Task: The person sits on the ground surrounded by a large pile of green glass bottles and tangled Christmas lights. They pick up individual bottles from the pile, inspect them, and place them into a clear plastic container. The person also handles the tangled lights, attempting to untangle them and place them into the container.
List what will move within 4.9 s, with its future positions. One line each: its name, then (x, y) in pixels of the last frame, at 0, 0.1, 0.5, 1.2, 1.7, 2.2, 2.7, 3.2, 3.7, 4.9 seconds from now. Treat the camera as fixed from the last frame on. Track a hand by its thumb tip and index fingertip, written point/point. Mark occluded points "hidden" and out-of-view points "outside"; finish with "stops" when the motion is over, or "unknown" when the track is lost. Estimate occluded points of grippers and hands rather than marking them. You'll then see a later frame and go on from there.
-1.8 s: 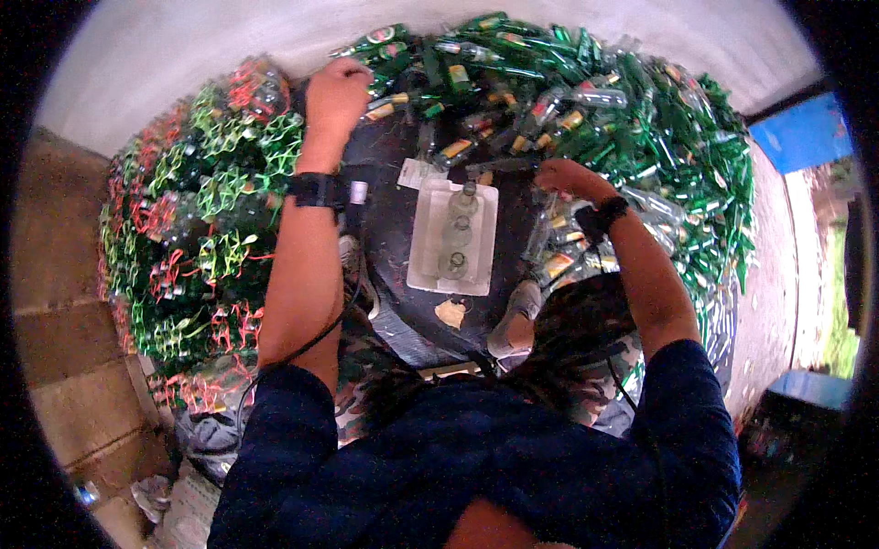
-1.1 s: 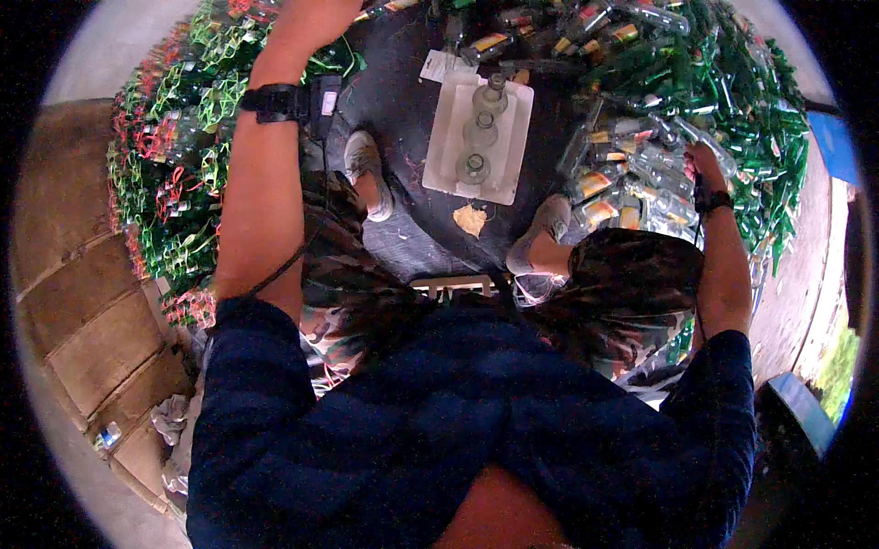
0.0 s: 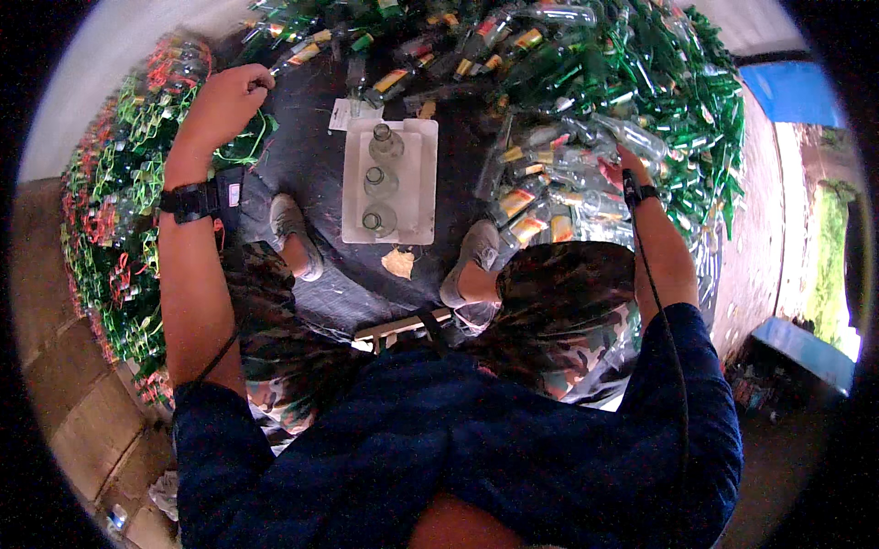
clear glass bottle with gold neck foil: hidden hidden hidden (644, 146) (552, 53) (452, 86) (403, 118) (394, 125) (388, 124) (390, 118)
left hand: (262, 91)/(266, 82) (263, 91)/(267, 82) (268, 89)/(272, 82) (296, 77)/(306, 72) (286, 79)/(298, 71) (288, 76)/(296, 70) (291, 78)/(300, 71) (290, 80)/(301, 72) (288, 87)/(296, 82) (381, 303)/(381, 284)
right hand: (618, 143)/(612, 152) (620, 143)/(613, 149) (632, 150)/(627, 153) (663, 142)/(673, 144) (587, 50)/(583, 37) (476, 73)/(466, 56) (409, 90)/(414, 85) (387, 94)/(394, 92) (374, 101)/(394, 92) (528, 291)/(534, 284)

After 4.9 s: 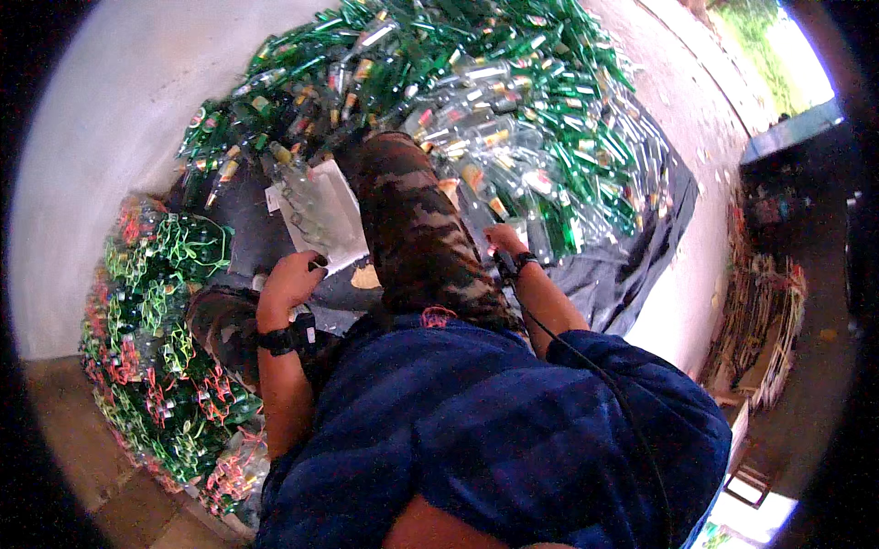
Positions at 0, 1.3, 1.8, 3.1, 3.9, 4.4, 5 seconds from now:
clear glass bottle with gold foil and yellow label: (478, 214) (510, 219) (555, 149) (303, 209) (279, 258) (281, 274) (260, 271)
left hand: (321, 273)/(319, 264) (326, 298)/(324, 292) (331, 280)/(331, 273) (264, 281)/(280, 269) (228, 299)/(244, 292) (225, 298)/(234, 303) (250, 258)/(237, 262)
right hand: (485, 245)/(486, 235) (502, 245)/(519, 243) (546, 142)/(554, 139) (307, 186)/(297, 193) (310, 216)/(304, 227) (312, 239)/(312, 249) (330, 246)/(332, 239)

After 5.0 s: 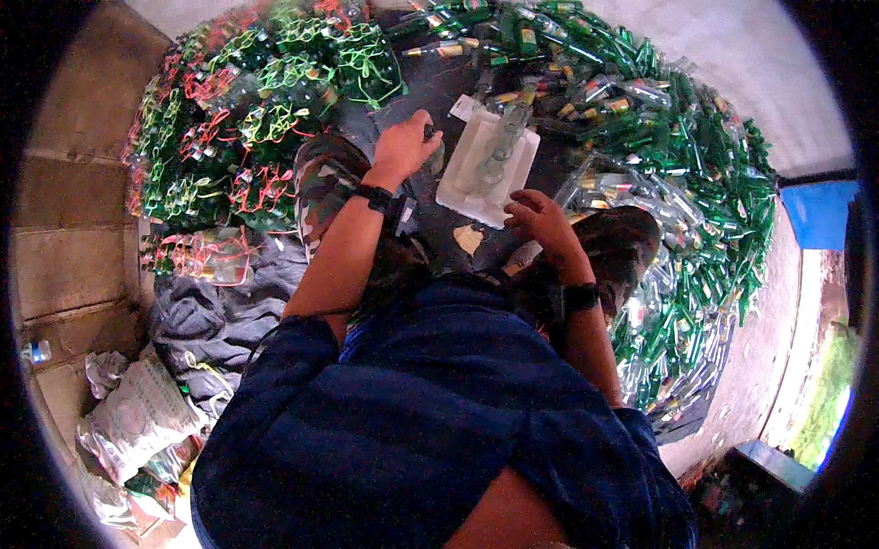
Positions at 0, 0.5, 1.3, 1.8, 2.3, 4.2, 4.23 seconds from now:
clear glass bottle with gold foil and yellow label: (434, 151) (461, 152) (475, 156) stops
left hand: (440, 134)/(425, 123) (472, 135)/(459, 123) (488, 138)/(476, 125) (486, 142)/(476, 125) (463, 153)/(457, 149) (440, 213)/(440, 206) (445, 214)/(445, 208)
right hand: (512, 205)/(512, 199) (513, 206)/(514, 202) (506, 211)/(509, 205) (504, 213)/(506, 204) (502, 209)/(503, 205) (590, 278)/(590, 277) (591, 281)/(591, 282)

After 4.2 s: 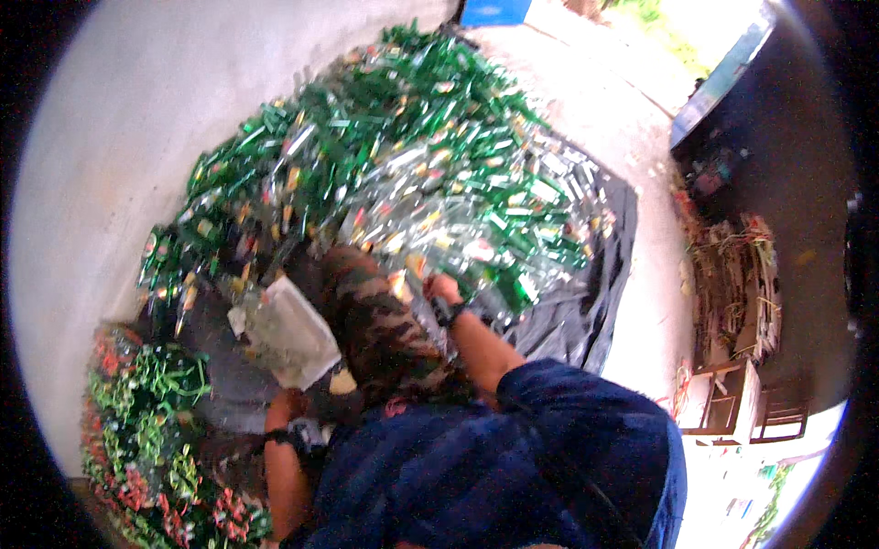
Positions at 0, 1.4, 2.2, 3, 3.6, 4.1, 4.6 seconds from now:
clear glass bottle: hidden (431, 212) (311, 164) (235, 404) (212, 392) (207, 350) (235, 338)
left hand: (307, 403)/(304, 399) (317, 393)/(314, 389) (266, 375)/(252, 357) (258, 406)/(251, 391) (215, 395)/(199, 394) (198, 347)/(184, 344) (229, 332)/(215, 330)
right hand: (423, 287)/(424, 287) (436, 213)/(435, 221) (321, 223)/(331, 233) (271, 405)/(280, 403) (283, 388)/(290, 385) (298, 399)/(299, 395) (299, 399)/(300, 394)

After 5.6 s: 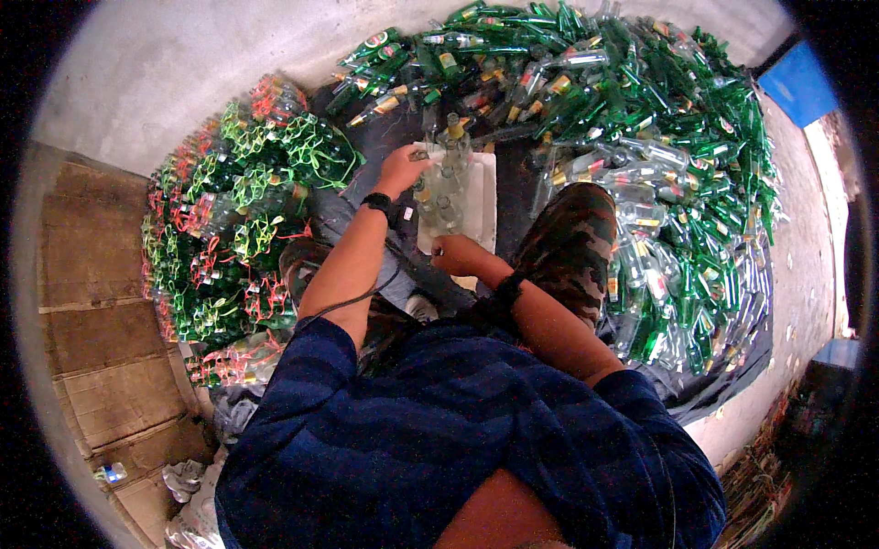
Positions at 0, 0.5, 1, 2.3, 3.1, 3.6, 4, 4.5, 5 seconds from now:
clear glass bottle with red and yellow label: hidden hidden hidden (649, 217) (649, 217) (647, 212) (646, 217) (616, 103) (320, 242)
left hand: (433, 161)/(427, 153) (422, 239)/(419, 234) (439, 262)/(438, 258) (453, 270)/(451, 266) (421, 285)/(417, 282) (426, 283)/(426, 282) (434, 275)/(431, 270) (431, 222)/(428, 205) (382, 220)/(384, 201)
right hand: (435, 260)/(439, 255) (438, 263)/(443, 258) (445, 253)/(450, 250) (594, 302)/(593, 305) (577, 223)/(578, 223) (611, 209)/(599, 216) (598, 229)/(610, 221) (600, 155)/(600, 174) (422, 242)/(433, 230)

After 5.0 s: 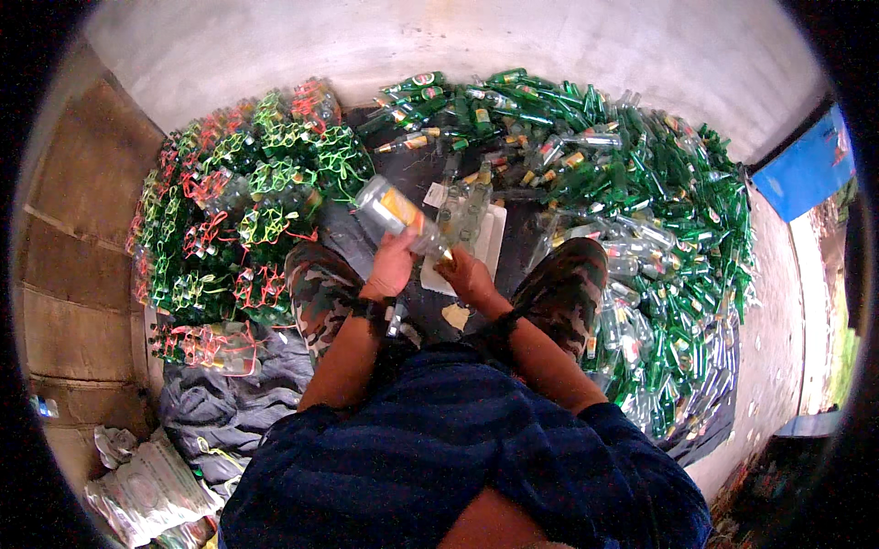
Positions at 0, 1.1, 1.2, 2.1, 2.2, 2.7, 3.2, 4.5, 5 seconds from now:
clear glass bottle with red and yellow label: (400, 217) (402, 261) (404, 267) (420, 266) (419, 263) (406, 245) (433, 170) (457, 192) (465, 186)
left hand: (414, 234)/(417, 219) (415, 258)/(408, 257) (424, 263)/(418, 251) (432, 274)/(422, 259) (431, 270)/(420, 257) (405, 239)/(395, 229) (428, 162)/(417, 151) (443, 180)/(439, 175) (417, 233)/(416, 228)
right hand: (438, 266)/(449, 258) (453, 259)/(455, 270) (451, 264)/(455, 273) (449, 285)/(453, 279) (451, 285)/(455, 281) (445, 290)/(447, 282) (441, 292)/(444, 284) (455, 281)/(457, 278) (447, 279)/(447, 275)

